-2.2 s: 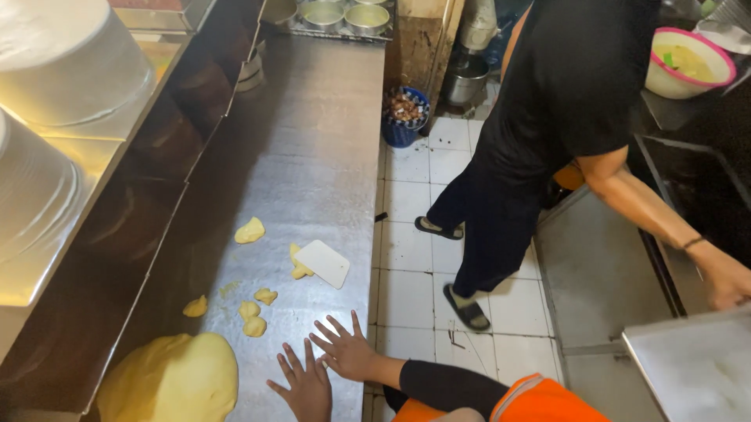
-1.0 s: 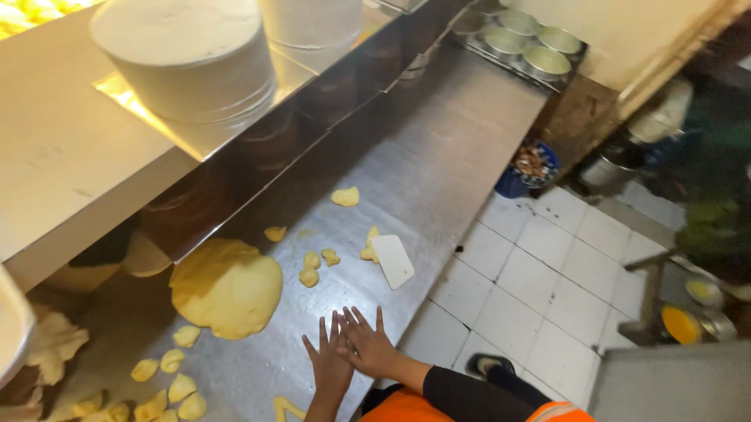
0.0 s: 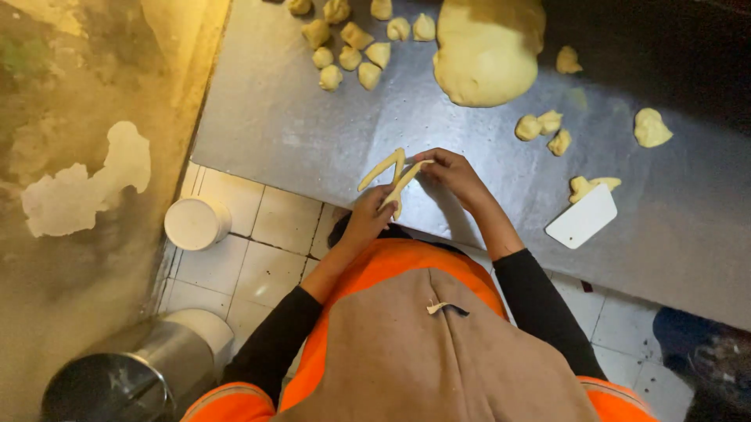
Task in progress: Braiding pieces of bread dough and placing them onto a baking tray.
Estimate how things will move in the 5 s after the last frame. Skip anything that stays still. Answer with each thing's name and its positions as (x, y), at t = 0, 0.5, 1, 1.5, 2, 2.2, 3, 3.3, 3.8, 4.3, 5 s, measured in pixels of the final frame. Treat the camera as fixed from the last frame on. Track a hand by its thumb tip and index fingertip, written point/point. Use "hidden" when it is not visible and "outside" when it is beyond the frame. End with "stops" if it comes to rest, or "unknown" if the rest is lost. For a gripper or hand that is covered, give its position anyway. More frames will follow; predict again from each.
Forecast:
dough strands forming a braid: (401, 184) (385, 177) (386, 175) (393, 174) (397, 175) (397, 175) (389, 182) (386, 176) (394, 184) stops
left hand: (396, 205)/(396, 190) (369, 201)/(362, 194) (363, 207)/(363, 193) (368, 175)/(363, 156) (368, 149)/(373, 132) (373, 150)/(398, 144) (369, 158)/(386, 152) (366, 163)/(378, 151) (384, 194)/(395, 189) (377, 215)/(385, 214) (372, 175)/(372, 166)
right hand: (423, 166)/(415, 161) (389, 150)/(403, 145) (395, 139)/(414, 141) (405, 140)/(413, 141) (434, 181)/(428, 187) (419, 168)/(412, 172) (373, 192)/(388, 178) (363, 194)/(384, 187) (422, 186)/(417, 190) (408, 175)/(405, 173) (389, 193)/(389, 182)

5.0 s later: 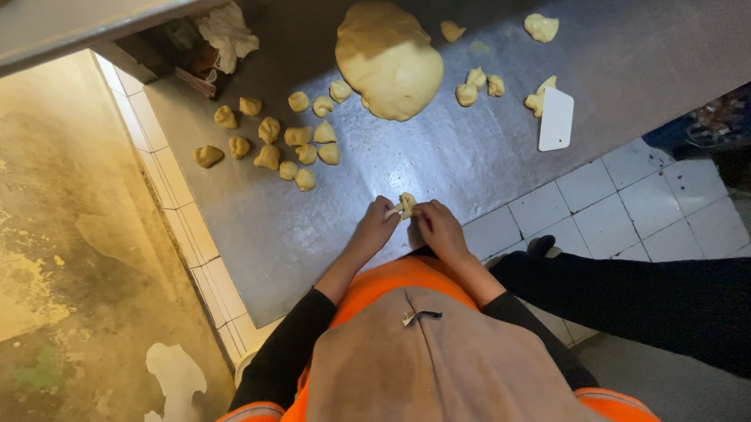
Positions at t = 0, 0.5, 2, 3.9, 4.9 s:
left hand: (397, 215)/(390, 208) (421, 240)/(420, 219) (416, 253)/(419, 238) (412, 241)/(415, 242) (405, 241)/(402, 236)
right hand: (420, 218)/(414, 210) (429, 216)/(431, 201) (429, 216)/(425, 220) (415, 242)/(420, 242) (413, 262)/(409, 249)

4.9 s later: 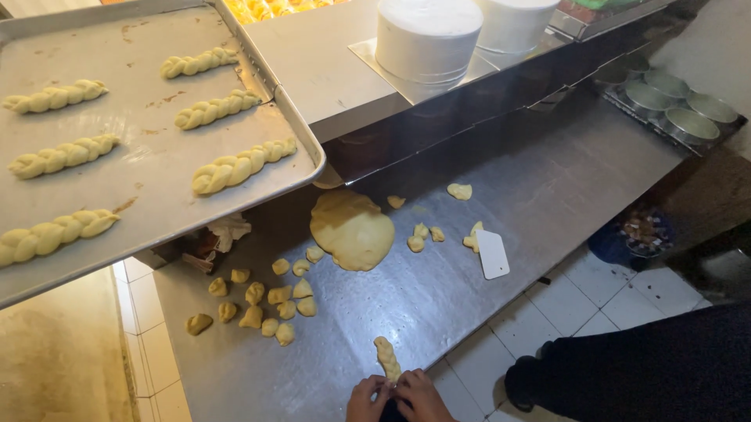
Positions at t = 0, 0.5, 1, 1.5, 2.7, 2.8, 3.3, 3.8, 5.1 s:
dough strands forming a braid: (387, 359) (387, 362) (388, 359) (387, 359) (389, 357) (389, 354) (385, 366) (358, 330) (161, 18)
left hand: (390, 385)/(386, 381) (392, 397)/(392, 392) (393, 410)/(395, 398) (384, 398)/(386, 387) (393, 405)/(394, 391) (391, 398)/(392, 388) (375, 348)/(379, 344) (334, 333)/(328, 335) (126, 12)/(121, 6)
right hand: (400, 405)/(393, 392) (407, 400)/(404, 389) (396, 388)/(398, 387) (395, 394)/(398, 387) (408, 384)/(410, 374) (404, 384)/(409, 375) (393, 391)/(397, 378) (382, 327)/(379, 324) (200, 6)/(204, 3)

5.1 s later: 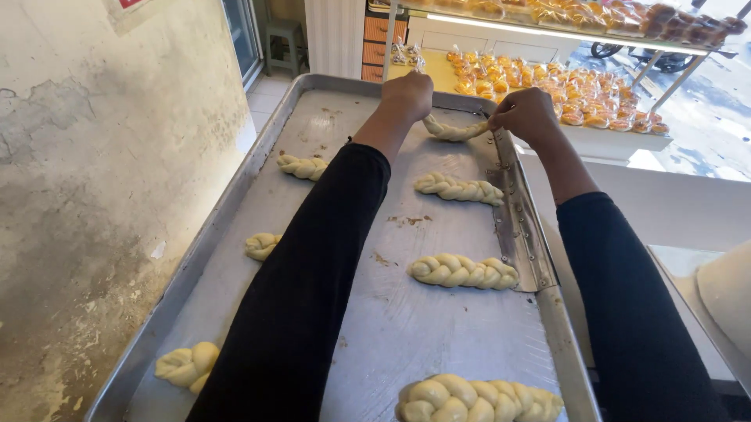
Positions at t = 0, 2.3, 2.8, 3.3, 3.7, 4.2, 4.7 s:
dough strands forming a braid: (455, 131) hidden hidden (455, 153) stops
left hand: (420, 105)/(419, 97) outside outside outside outside outside outside

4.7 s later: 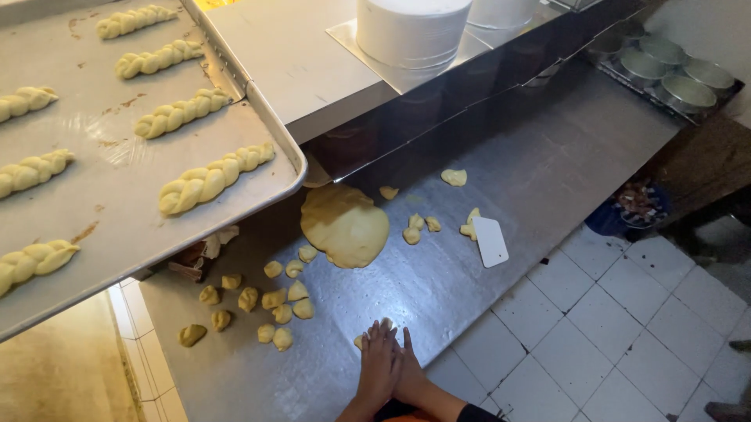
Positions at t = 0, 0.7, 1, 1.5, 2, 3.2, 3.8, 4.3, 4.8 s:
small dough piece: (361, 341) (374, 339) (379, 338) (387, 337) (365, 298) (385, 328) (369, 308) stops
left hand: (398, 353)/(392, 328) (378, 294)/(373, 271) (374, 289)/(361, 264) (402, 363)/(382, 336) (365, 288)/(348, 270) (390, 365)/(380, 334) (367, 299)/(353, 277) (368, 305)/(356, 283) (367, 306)/(356, 283)
right hand: (372, 378)/(367, 336) (353, 319)/(347, 280) (362, 322)/(362, 283) (404, 362)/(397, 330) (367, 295)/(361, 270) (404, 346)/(395, 316) (368, 293)/(377, 263) (373, 295)/(379, 265) (374, 295)/(378, 267)

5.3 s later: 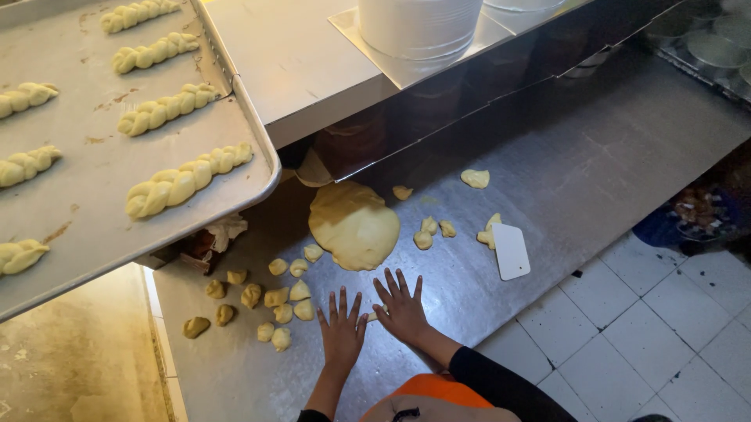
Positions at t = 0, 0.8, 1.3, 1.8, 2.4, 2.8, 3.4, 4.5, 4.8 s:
small dough piece: (372, 316) (368, 309) (369, 334) (367, 338) (367, 338) (367, 338) (367, 338) hidden hidden
small dough piece: (280, 339) (280, 339) (280, 339) (280, 339) (417, 312) hidden hidden (444, 327) (461, 324)
left hand: (365, 315)/(355, 292) (356, 335)/(350, 329) (359, 371)/(350, 353) (314, 359)/(304, 339) (414, 333)/(413, 299) (402, 346)/(405, 314) (417, 349)/(424, 333) (463, 353)/(466, 331) (459, 334)/(450, 307)
right hand: (375, 308)/(378, 278) (375, 297)/(371, 294) (372, 305)/(365, 298) (370, 318)/(362, 307) (416, 293)/(397, 300) (442, 340)/(441, 317) (403, 269)/(414, 241) (439, 345)/(440, 318) (445, 338)/(439, 316)

